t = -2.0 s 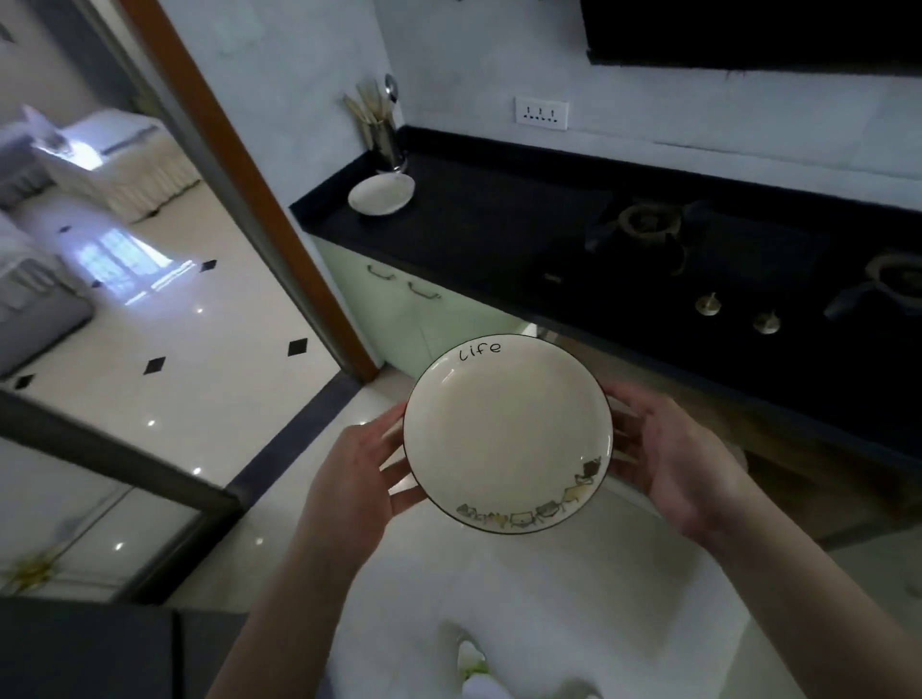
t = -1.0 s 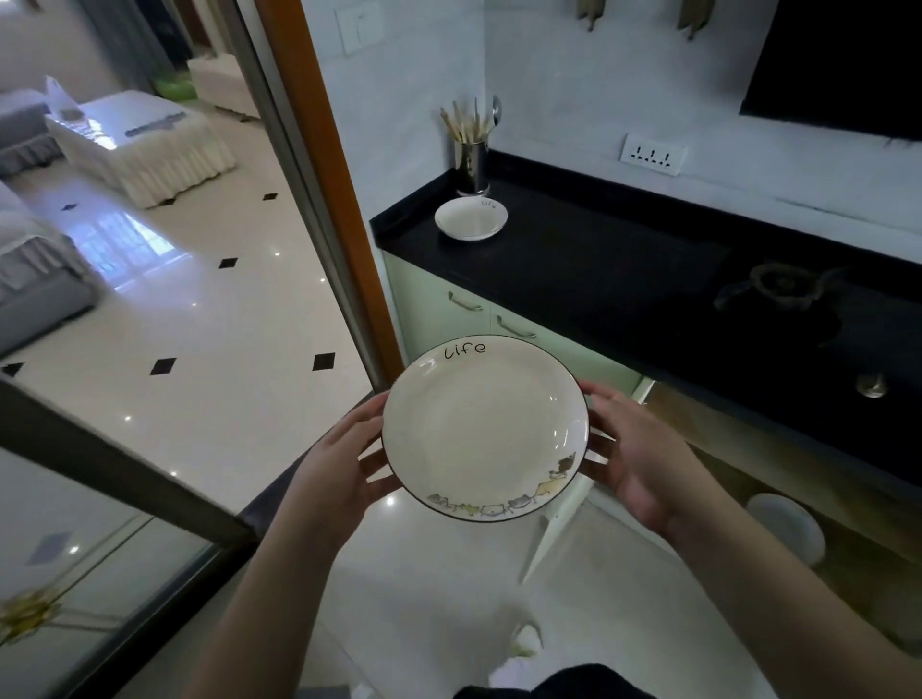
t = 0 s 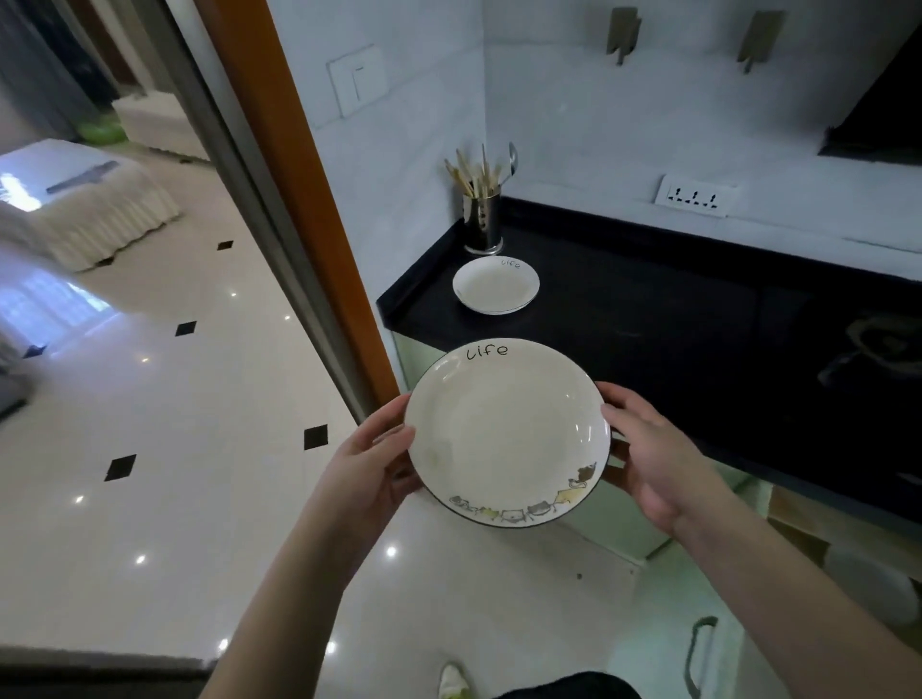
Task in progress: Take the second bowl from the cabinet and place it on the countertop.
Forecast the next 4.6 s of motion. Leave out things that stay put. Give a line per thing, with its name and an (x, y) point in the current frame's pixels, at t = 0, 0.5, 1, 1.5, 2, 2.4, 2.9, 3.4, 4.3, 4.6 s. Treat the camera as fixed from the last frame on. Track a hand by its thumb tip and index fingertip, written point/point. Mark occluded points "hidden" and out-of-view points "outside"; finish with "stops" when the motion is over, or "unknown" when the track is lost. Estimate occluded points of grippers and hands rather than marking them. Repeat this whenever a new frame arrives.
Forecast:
cream "Life" bowl with cartoon cats: (507, 431) (537, 374) (585, 311) (596, 327) (613, 341) (621, 344) (626, 351) (628, 350) (639, 330) (640, 328)
left hand: (415, 429)/(422, 400) (454, 342)/(465, 334) (526, 278)/(537, 269) (548, 296)/(553, 289) (572, 299)/(572, 295) (584, 306)/(581, 303) (589, 313)/(587, 308) (590, 313)/(590, 308) (602, 290)/(599, 283) (620, 282)/(617, 270)
right hand: (594, 404)/(580, 385) (613, 368)/(605, 348) (656, 300)/(651, 287) (652, 322)/(655, 312) (660, 341)/(671, 336) (671, 340)/(679, 333) (678, 350)/(685, 345) (679, 349)/(687, 343) (687, 320)/(687, 319) (674, 302)/(680, 298)

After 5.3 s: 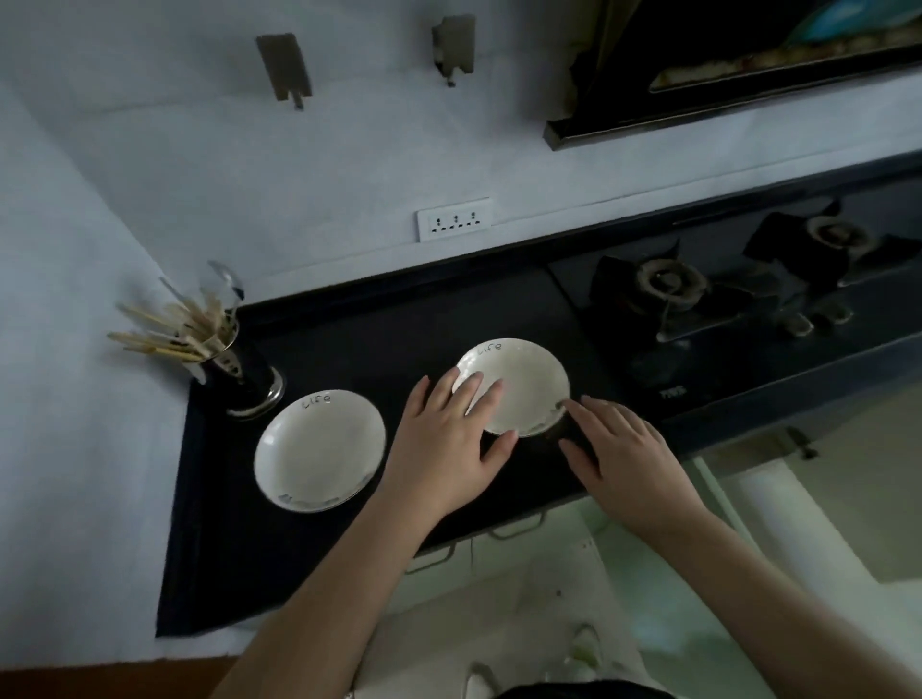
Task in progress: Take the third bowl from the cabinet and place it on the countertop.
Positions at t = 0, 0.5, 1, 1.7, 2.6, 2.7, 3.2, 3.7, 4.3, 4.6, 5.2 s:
left hand: (511, 427)/(500, 374) (855, 547)/(824, 467) outside outside outside outside outside outside (863, 464)/(813, 447) (797, 481)/(757, 464) (691, 492)/(665, 479)
right hand: (565, 442)/(570, 404) outside outside outside outside outside outside outside (887, 447)/(849, 424) (815, 464)/(787, 443) (713, 474)/(696, 456)

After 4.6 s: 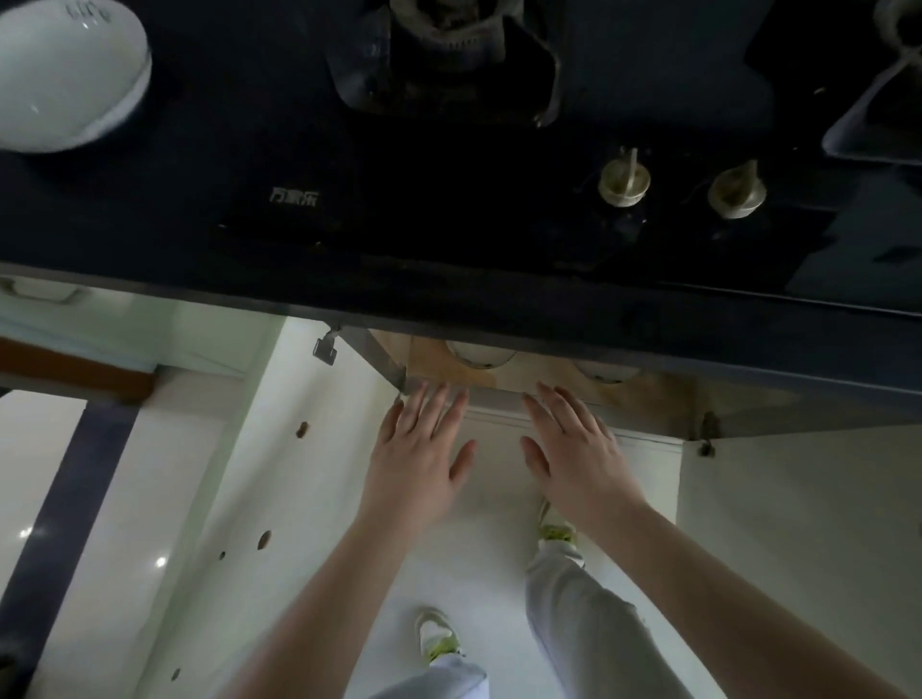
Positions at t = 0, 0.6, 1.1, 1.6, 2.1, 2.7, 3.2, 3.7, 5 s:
cream "Life" bowl with cartoon cats: (480, 353) (480, 353) (480, 353) (480, 353) (484, 363) (481, 372) (477, 388) (482, 479) hidden
left hand: (471, 441)/(457, 395) (469, 405)/(463, 379) (473, 381)/(470, 355) (466, 382)/(466, 357) (462, 361)/(458, 346) (441, 349)/(455, 357) (428, 373)/(447, 375) (414, 469)/(442, 469) unknown
right hand: (521, 436)/(525, 390) (512, 401)/(511, 372) (502, 389)/(500, 364) (496, 384)/(493, 359) (523, 361)/(524, 351) (512, 355)/(510, 351) (513, 362)/(505, 363) (538, 447)/(526, 446) unknown

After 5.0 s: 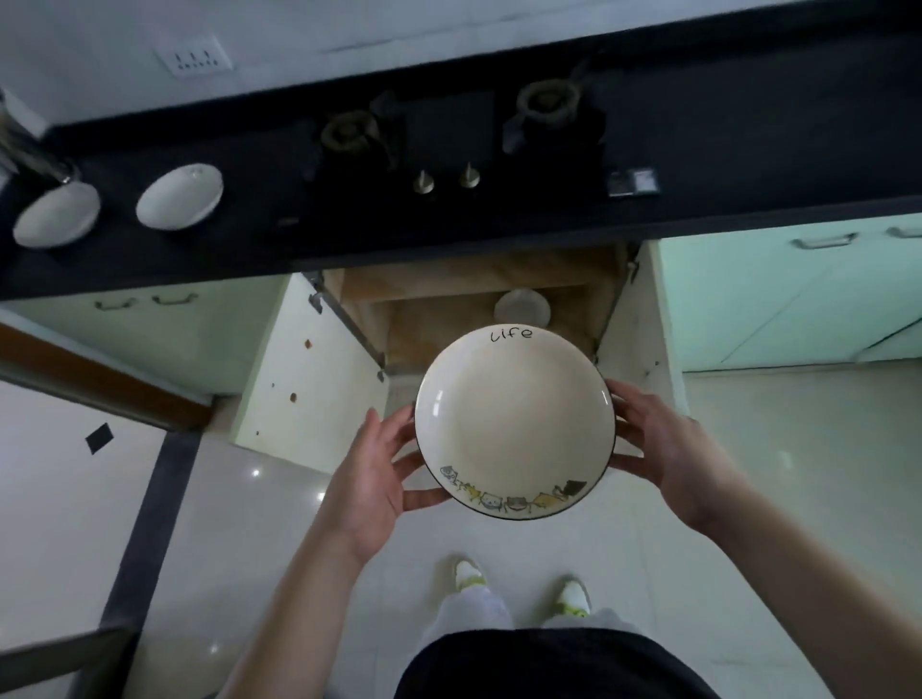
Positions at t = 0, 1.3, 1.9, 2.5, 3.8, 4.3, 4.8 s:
cream "Life" bowl with cartoon cats: (514, 421) outside outside outside (775, 93) (748, 102) (733, 110)
left hand: (377, 406)/(425, 400) outside outside outside (707, 101)/(712, 84) (688, 113)/(696, 90) (677, 121)/(670, 116)
right hand: (621, 389)/(592, 377) outside outside outside (832, 92)/(821, 82) (797, 99)/(786, 93) (786, 101)/(775, 93)

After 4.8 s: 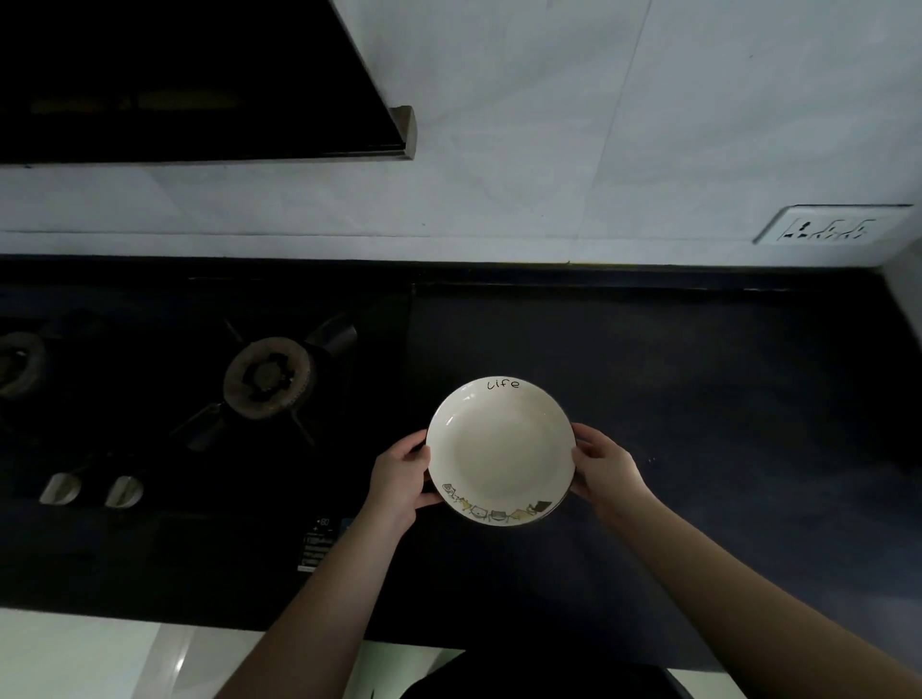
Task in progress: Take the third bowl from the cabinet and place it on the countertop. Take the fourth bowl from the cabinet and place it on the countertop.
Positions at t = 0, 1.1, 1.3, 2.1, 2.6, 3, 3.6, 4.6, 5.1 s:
left hand: (427, 447)/(428, 427) (419, 448)/(413, 429) (398, 436)/(389, 421) (444, 606)/(436, 540) outside outside unknown
right hand: (570, 448)/(563, 426) (562, 444)/(559, 426) (584, 437)/(581, 424) (573, 620)/(579, 540) outside outside outside outside outside

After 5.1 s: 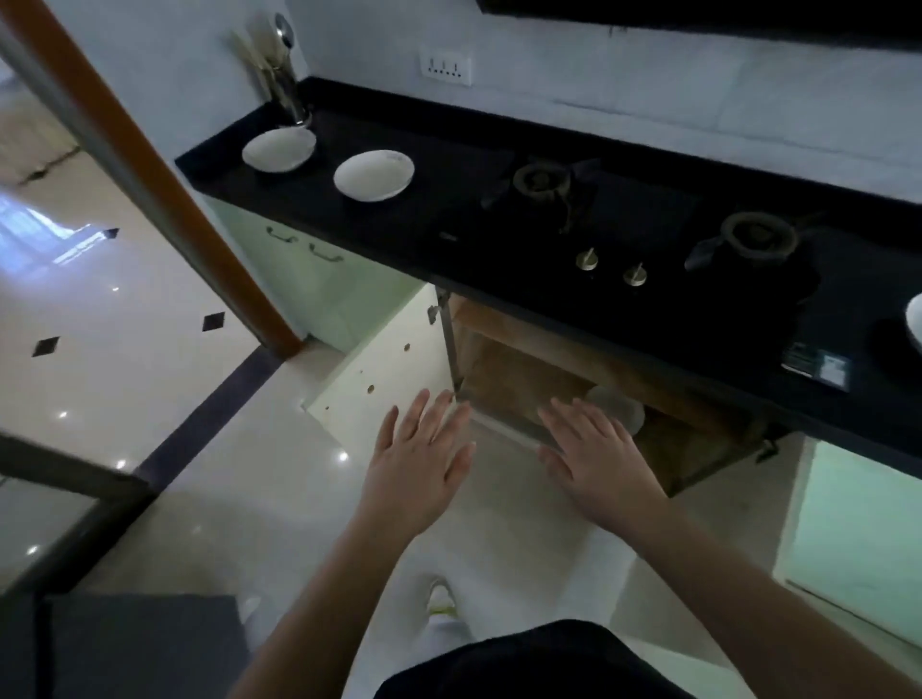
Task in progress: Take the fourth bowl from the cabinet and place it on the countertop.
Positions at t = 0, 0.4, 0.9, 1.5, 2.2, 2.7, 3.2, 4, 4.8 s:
white "Life" bowl with cartoon cats: (615, 409) (615, 409) (615, 409) (615, 409) (615, 409) (615, 409) (599, 422) (598, 427) (575, 435)
left hand: (469, 444)/(463, 403) (483, 385)/(494, 353) (563, 379)/(563, 361) (569, 414)/(575, 399) (581, 426)/(589, 413) (582, 433)/(591, 418) (580, 436)/(584, 431) (571, 388)/(582, 406) (544, 409)/(555, 419)
right hand: (539, 443)/(541, 404) (534, 410)/(551, 380) (595, 400)/(609, 381) (591, 423)/(599, 405) (600, 432)/(604, 416) (596, 444)/(600, 430) (596, 443)/(597, 442) (629, 433)/(625, 432) (609, 443)/(601, 441)

